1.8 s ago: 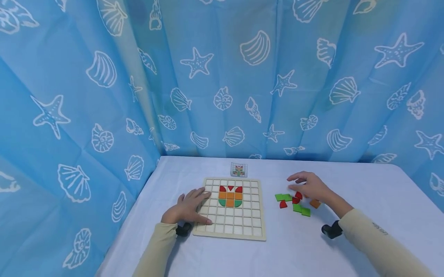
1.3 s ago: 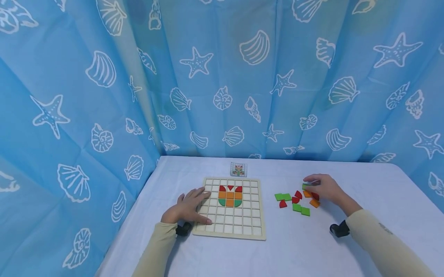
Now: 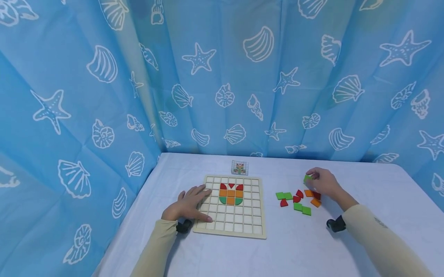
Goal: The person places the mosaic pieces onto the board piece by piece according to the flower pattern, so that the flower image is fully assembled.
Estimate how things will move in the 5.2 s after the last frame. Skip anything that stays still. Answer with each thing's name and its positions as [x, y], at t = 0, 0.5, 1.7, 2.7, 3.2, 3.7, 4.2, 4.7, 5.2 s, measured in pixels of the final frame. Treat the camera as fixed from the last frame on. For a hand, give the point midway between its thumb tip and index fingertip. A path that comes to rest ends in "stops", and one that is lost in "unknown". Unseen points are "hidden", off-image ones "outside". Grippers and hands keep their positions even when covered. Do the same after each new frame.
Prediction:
green square tile: [307, 178] [288, 179] [234, 205] [228, 208] stops
right hand: [306, 177] [287, 177] [236, 200] [232, 207] [235, 202] [250, 197] [266, 190] [287, 184] [309, 182]

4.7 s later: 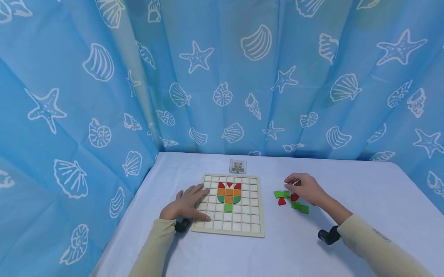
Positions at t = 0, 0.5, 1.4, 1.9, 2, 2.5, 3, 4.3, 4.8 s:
red quarter-circle tile: [297, 193] [297, 193] [297, 193] [297, 191] [296, 189] [284, 179] [253, 185] [219, 206] [218, 207]
right hand: [285, 183] [307, 181] [303, 188] [294, 190] [294, 190] [281, 179] [253, 184] [222, 201] [221, 204]

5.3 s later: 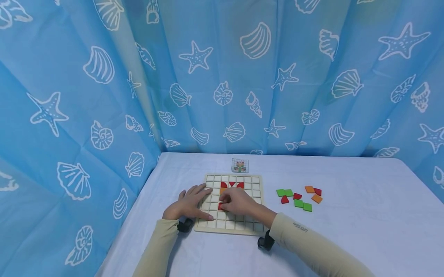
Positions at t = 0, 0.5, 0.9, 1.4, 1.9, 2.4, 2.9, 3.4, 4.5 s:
green square tile: [281, 192] [281, 192] [281, 192] [281, 192] [281, 192] [281, 192] [280, 190] [278, 187] [237, 188]
right hand: [224, 202] [231, 196] [239, 193] [254, 188] [274, 182] [280, 188] [278, 188] [277, 184] [239, 184]

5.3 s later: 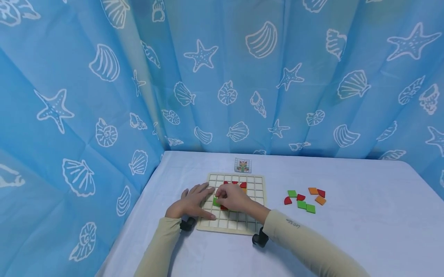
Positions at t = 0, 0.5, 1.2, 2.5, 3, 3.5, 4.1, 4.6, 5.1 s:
red quarter-circle tile: [287, 201] [287, 201] [287, 201] [287, 201] [287, 201] [287, 201] [287, 201] [286, 199] [281, 191]
right hand: [220, 198] [220, 201] [219, 202] [245, 190] [273, 185] [285, 193] [286, 200] [285, 200] [279, 191]

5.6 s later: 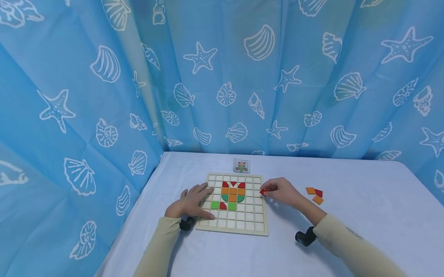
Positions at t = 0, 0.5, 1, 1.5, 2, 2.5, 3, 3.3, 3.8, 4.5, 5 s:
red quarter-circle tile: [263, 192] [246, 199] [241, 205] stops
right hand: [263, 189] [248, 195] [243, 201] [243, 203] [242, 204] [242, 205] [242, 205] [242, 205] [246, 198] [267, 194] [280, 186]

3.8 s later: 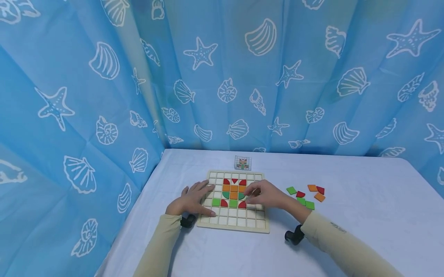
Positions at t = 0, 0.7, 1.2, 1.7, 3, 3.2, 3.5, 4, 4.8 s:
green square tile: [291, 190] hidden hidden [291, 191] [290, 187] [290, 188] [290, 188] [291, 188] [282, 182]
right hand: [247, 196] [269, 191] [281, 184] [290, 185] [289, 188] [288, 188] [288, 187] [289, 187] [281, 179]

